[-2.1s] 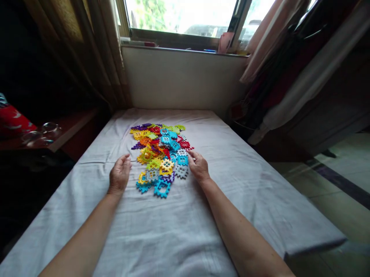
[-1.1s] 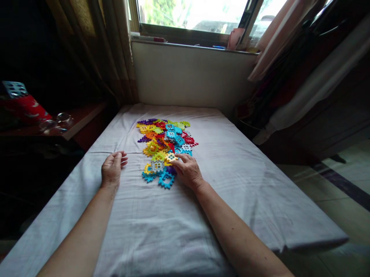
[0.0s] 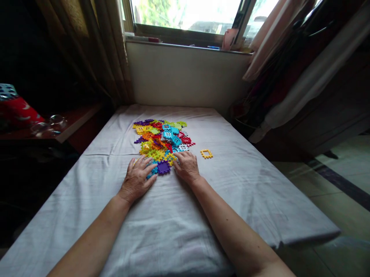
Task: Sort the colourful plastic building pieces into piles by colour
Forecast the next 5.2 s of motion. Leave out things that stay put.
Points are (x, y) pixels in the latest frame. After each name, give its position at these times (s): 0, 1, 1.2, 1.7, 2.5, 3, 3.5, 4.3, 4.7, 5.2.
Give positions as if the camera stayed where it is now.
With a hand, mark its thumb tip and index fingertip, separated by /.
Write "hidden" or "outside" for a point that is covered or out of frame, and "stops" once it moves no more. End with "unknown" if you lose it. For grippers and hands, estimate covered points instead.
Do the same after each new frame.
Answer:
yellow window grid piece: (171, 158) (209, 149) (205, 154) (205, 154) (205, 154) (205, 154) hidden hidden hidden hidden
yellow open frame piece: (144, 167) (144, 167) (144, 167) (139, 163) (162, 165) (207, 149) (208, 154) hidden hidden hidden
solid yellow square piece: hidden hidden hidden hidden hidden hidden (161, 154) (195, 147) (208, 152) (216, 151)
left hand: (155, 174)/(158, 166) (144, 168)/(144, 162) (142, 167)/(144, 163) (138, 165)/(136, 162) (156, 167)/(157, 163) (154, 172)/(155, 163) (148, 170)/(150, 161) (150, 169)/(151, 161) (146, 152)/(141, 142) (142, 154)/(140, 157)
right hand: (174, 161)/(171, 155) (215, 148)/(215, 148) (217, 150)/(216, 148) (202, 155)/(202, 151) (167, 166)/(165, 166) (211, 151)/(211, 151) (166, 158)/(164, 155) (199, 146)/(197, 145) (207, 149)/(210, 144) (210, 153)/(207, 151)

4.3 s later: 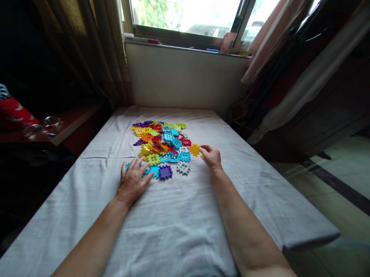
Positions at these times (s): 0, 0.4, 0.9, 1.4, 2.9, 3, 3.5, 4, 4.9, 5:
solid yellow square piece: (195, 150) (209, 155) (216, 154) (224, 156) (224, 156) (224, 156) (224, 156) (224, 156) hidden hidden
yellow toothed building piece: hidden (146, 150) (146, 150) (146, 149) (213, 152) (212, 154) (215, 154) stops
yellow lattice square piece: hidden hidden hidden hidden (145, 151) (145, 151) (139, 157) (138, 152) (217, 148) (219, 151)
left hand: (150, 173)/(151, 165) (146, 155)/(141, 145) (142, 157)/(140, 161) (146, 153)/(141, 153) (146, 162)/(146, 160) (144, 163)/(143, 163) (141, 163)/(135, 159) (136, 148)/(131, 149) (145, 157)/(140, 152) (148, 158)/(141, 152)
right hand: (199, 148)/(198, 148) (208, 152)/(211, 146) (210, 155)/(207, 153) (202, 157)/(200, 153) (217, 151)/(217, 151) (218, 151)/(218, 150) (211, 153)/(208, 151) (196, 153)/(192, 151) (220, 147)/(222, 146) (222, 148)/(223, 146)

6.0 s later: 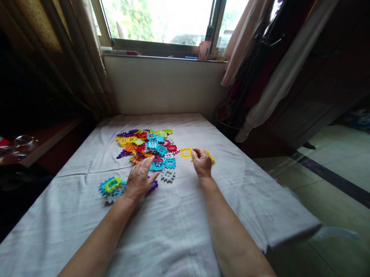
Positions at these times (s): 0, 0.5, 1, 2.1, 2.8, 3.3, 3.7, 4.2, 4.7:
yellow square frame piece: (186, 153) (195, 156) stops
left hand: (157, 171)/(154, 156) (106, 179)/(104, 174) (107, 180)/(110, 177) (103, 179)/(106, 177) stops
right hand: (193, 152)/(191, 151) (203, 153)/(201, 153) (178, 165)/(176, 167) (178, 166)/(175, 167) (177, 166)/(174, 167) (177, 167)/(175, 167) (178, 166)/(175, 167) (144, 159)/(141, 151) (156, 150)/(157, 145)

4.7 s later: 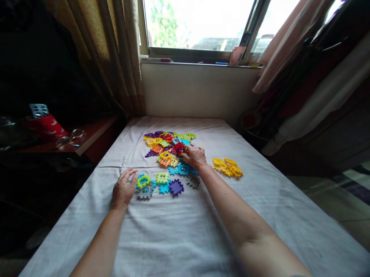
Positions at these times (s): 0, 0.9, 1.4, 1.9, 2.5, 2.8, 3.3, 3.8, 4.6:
yellow arch frame piece: (166, 157) (166, 157) (166, 157) (166, 157) (167, 155) (166, 152) (203, 153) (231, 163) (231, 163)
yellow perforated square piece: hidden (168, 163) (168, 163) (168, 163) (168, 163) (168, 163) (168, 163) (168, 163) (183, 159)
left hand: (136, 174)/(136, 172) (137, 175)/(137, 172) (136, 175)/(137, 172) (137, 176)/(137, 173) (165, 160)/(165, 155) (165, 155)/(164, 155) (184, 164)/(183, 153) (157, 165)/(158, 162) (179, 157)/(179, 159)
right hand: (182, 154)/(183, 148) (180, 167)/(179, 161) (188, 162)/(187, 162) (191, 161)/(189, 161) (191, 162)/(189, 162) (197, 158)/(194, 158) (205, 154)/(204, 150) (235, 161)/(234, 157) (192, 159)/(192, 150)

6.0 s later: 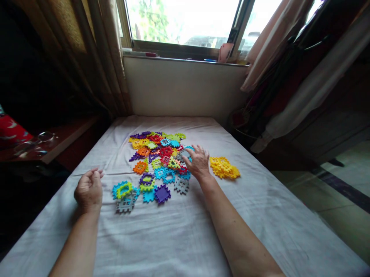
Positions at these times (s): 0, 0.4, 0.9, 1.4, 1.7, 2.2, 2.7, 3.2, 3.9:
solid yellow square piece: (174, 152) (174, 152) (167, 154) (215, 156) (215, 159) stops
yellow window grid piece: hidden hidden hidden hidden (140, 143) (140, 143) (133, 142) (154, 161) (156, 160)
yellow cutout square piece: hidden hidden hidden hidden (136, 143) (136, 143) (131, 142) (141, 160) (141, 160)
left hand: (96, 171)/(99, 166) (110, 172)/(111, 168) (110, 172)/(110, 167) (110, 172)/(111, 167) (111, 171)/(111, 167) (111, 172)/(111, 169) (112, 172)/(113, 170) stops
right hand: (185, 156)/(185, 150) (146, 172)/(148, 167) (170, 155)/(169, 149) (221, 154)/(215, 152) (210, 156)/(208, 156) (136, 147)/(136, 136) (127, 146)/(134, 141) (146, 165)/(146, 162) (152, 136)/(149, 132)

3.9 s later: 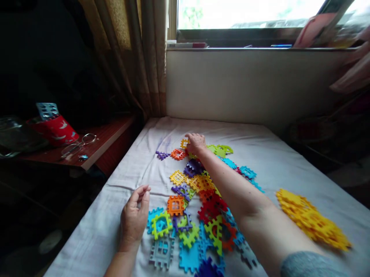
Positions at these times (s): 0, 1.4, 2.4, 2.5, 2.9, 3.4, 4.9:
yellow window grid piece: (200, 183) (200, 183) (200, 183) (200, 183) (200, 183) (200, 183) (192, 180)
small yellow toothed piece: (185, 143) (232, 191) (305, 201) (309, 203) (306, 204) (306, 204) hidden
right hand: (189, 144)/(185, 138) (230, 188)/(225, 182) (320, 199)/(309, 191) (330, 205)/(317, 198) (330, 201)/(321, 193) (211, 186)/(207, 186) (193, 179)/(192, 175)

